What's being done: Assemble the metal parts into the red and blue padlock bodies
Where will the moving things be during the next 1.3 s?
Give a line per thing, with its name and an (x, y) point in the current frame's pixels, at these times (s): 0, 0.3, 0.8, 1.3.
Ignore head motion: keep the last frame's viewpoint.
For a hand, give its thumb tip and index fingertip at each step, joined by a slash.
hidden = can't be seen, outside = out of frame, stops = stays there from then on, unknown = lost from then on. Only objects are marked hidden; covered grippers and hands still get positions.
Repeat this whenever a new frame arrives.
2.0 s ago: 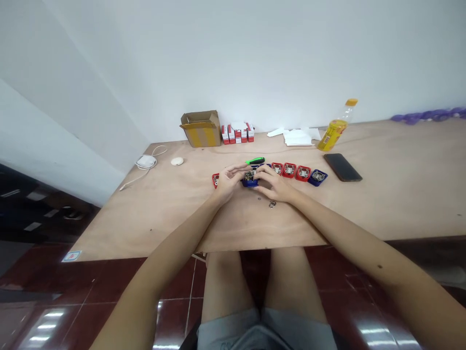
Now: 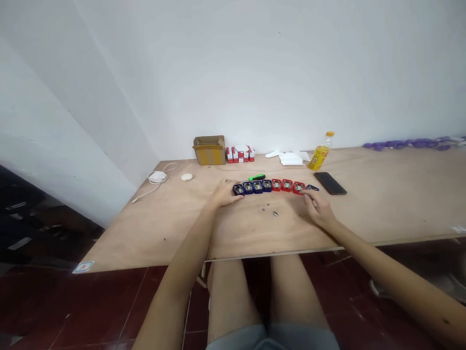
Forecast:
red padlock body: (228, 191) (228, 191) (221, 203) (248, 205)
left hand: (243, 196)/(241, 183) (238, 200)/(235, 182) (231, 208)/(224, 197) (256, 210)/(247, 199)
right hand: (305, 196)/(298, 195) (302, 216)/(297, 212) (287, 211)/(283, 213) (274, 200)/(273, 204)

